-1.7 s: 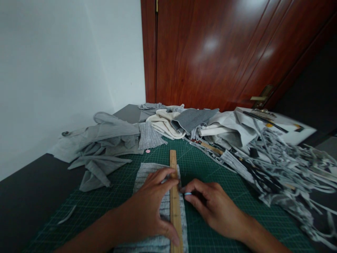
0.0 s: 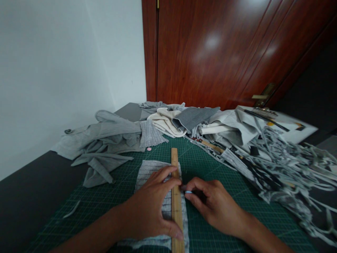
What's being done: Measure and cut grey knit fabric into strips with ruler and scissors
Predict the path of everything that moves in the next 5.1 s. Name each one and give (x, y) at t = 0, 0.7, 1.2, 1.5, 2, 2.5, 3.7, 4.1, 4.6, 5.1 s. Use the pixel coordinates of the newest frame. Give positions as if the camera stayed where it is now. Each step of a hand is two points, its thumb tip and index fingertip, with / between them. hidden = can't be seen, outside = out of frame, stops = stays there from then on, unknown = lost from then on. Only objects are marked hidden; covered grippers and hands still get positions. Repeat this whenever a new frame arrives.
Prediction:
blue tailor's chalk: (189, 192) (188, 192) (188, 192) (188, 192) (188, 192) (188, 193) (189, 192) (188, 193) (188, 192) (186, 224)
left hand: (185, 243)/(184, 186) (185, 243)/(184, 183) (184, 242)/(181, 179) (185, 241)/(181, 175) (185, 241)/(182, 174) (185, 242)/(181, 177) (185, 243)/(182, 179) (185, 243)/(182, 179) (183, 248)/(181, 178) outside/(183, 179)
right hand: (189, 196)/(188, 200) (189, 196)/(187, 200) (189, 197)/(187, 201) (189, 197)/(188, 200) (188, 196)/(187, 200) (189, 197)/(187, 200) (189, 197)/(186, 200) (189, 198)/(186, 201) (188, 194)/(187, 202) (190, 235)/(185, 227)

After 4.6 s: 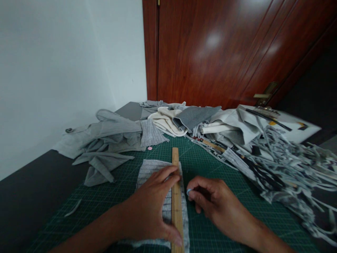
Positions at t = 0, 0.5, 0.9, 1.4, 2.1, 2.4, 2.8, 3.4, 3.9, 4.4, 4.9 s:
blue tailor's chalk: (189, 192) (187, 224) (187, 221) (188, 223) (188, 223) (188, 224) (188, 233) (187, 235) (187, 239) (184, 224) (186, 234)
left hand: (184, 248)/(182, 178) outside/(184, 178) outside/(183, 177) outside/(181, 175) outside/(180, 172) outside/(180, 171) outside/(179, 172) outside/(181, 173) (182, 252)/(182, 173) (181, 248)/(183, 175) (183, 252)/(181, 175)
right hand: (189, 194)/(188, 201) (191, 234)/(186, 227) (188, 230)/(190, 227) (190, 234)/(188, 223) (191, 236)/(188, 225) (192, 235)/(190, 228) (190, 248)/(189, 241) (193, 247)/(188, 244) (194, 251)/(187, 251) (194, 238)/(189, 231) (195, 246)/(189, 239)

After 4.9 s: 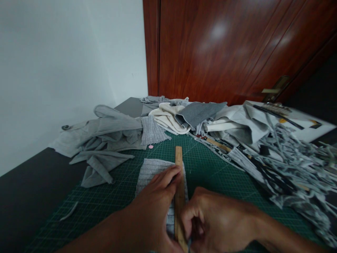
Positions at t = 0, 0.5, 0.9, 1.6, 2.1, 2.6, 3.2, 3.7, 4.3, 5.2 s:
blue tailor's chalk: (190, 242) (188, 220) (187, 184) (193, 219) (199, 191) (189, 205) (187, 205) (187, 204) (185, 185) (185, 180)
left hand: outside/(184, 176) outside/(186, 179) outside/(186, 173) outside/(184, 171) outside/(183, 173) (182, 251)/(185, 174) (181, 252)/(185, 175) (183, 251)/(186, 175) (184, 251)/(186, 174) (184, 245)/(187, 173)
right hand: outside/(194, 249) (194, 229)/(191, 222) (187, 187)/(192, 186) (197, 219)/(193, 222) (196, 192)/(201, 199) (190, 212)/(189, 210) (193, 214)/(190, 209) (191, 212)/(189, 205) (187, 196)/(187, 189) (186, 186)/(186, 182)

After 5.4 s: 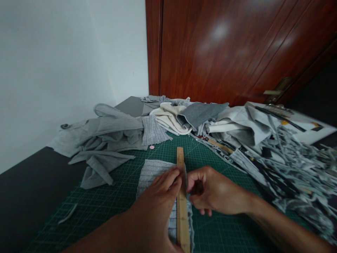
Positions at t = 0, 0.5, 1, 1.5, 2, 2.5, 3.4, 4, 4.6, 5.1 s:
blue tailor's chalk: (189, 196) (186, 173) (188, 169) (187, 163) (186, 160) (187, 160) (186, 164) (185, 167) (186, 165) (188, 170)
left hand: (187, 250)/(189, 175) (186, 244)/(190, 175) (187, 242)/(189, 174) (185, 238)/(189, 174) (186, 244)/(189, 174) outside/(192, 182) outside/(191, 177) outside/(188, 177) outside/(190, 178) outside/(190, 180)
right hand: (191, 198)/(189, 192) (187, 181)/(187, 176) (188, 173)/(190, 168) (187, 166)/(189, 162) (186, 162)/(187, 159) (188, 162)/(189, 159) (186, 166)/(188, 162) (186, 170)/(187, 167) (186, 170)/(188, 166) (188, 176)/(189, 171)

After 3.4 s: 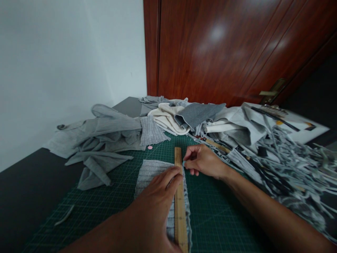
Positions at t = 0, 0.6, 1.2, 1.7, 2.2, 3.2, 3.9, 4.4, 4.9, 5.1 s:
wooden ruler: (180, 200) (179, 200) (179, 201) (179, 202) (180, 202) (179, 204) (180, 207) (180, 207) (180, 214) (182, 212)
grey ribbed knit fabric piece: (172, 205) (172, 205) (172, 205) (172, 205) (172, 205) (172, 205) (172, 205) (172, 205) (166, 207) (157, 199)
blue tailor's chalk: (184, 164) (183, 167) (184, 165) (186, 170) (186, 175) (186, 180) (186, 191) (189, 185) (208, 181) (213, 180)
left hand: outside/(189, 177) outside/(186, 177) outside/(188, 178) outside/(188, 179) outside/(189, 182) outside/(188, 179) outside/(187, 180) outside/(188, 181) outside/(195, 207) (187, 229)/(192, 210)
right hand: (184, 166)/(186, 162) (184, 170)/(185, 167) (184, 170)/(186, 166) (186, 176)/(187, 170) (186, 180)/(186, 175) (187, 189)/(187, 183) (189, 203)/(187, 196) (193, 194)/(188, 185) (206, 186)/(206, 184) (210, 184)/(212, 183)

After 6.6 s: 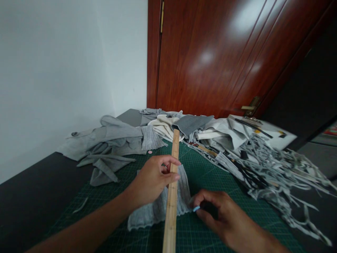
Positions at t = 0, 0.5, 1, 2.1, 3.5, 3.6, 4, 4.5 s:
wooden ruler: (173, 188) (184, 194) (184, 188) (183, 189) stops
blue tailor's chalk: (196, 209) (199, 183) (198, 191) (200, 196) (198, 202) (198, 202) (200, 203) (201, 205)
left hand: (182, 176)/(181, 161) (190, 190)/(189, 179) (187, 188)/(187, 180) (191, 216)/(188, 191) (191, 227)/(187, 174) (191, 228)/(187, 176) (193, 230)/(188, 177) (195, 229)/(188, 176)
right hand: (195, 207)/(195, 209) (198, 184)/(199, 188) (199, 192)/(194, 193) (200, 200)/(196, 200) (201, 208)/(194, 203) (201, 207)/(194, 205) (202, 207)/(196, 208) (203, 208)/(197, 208)

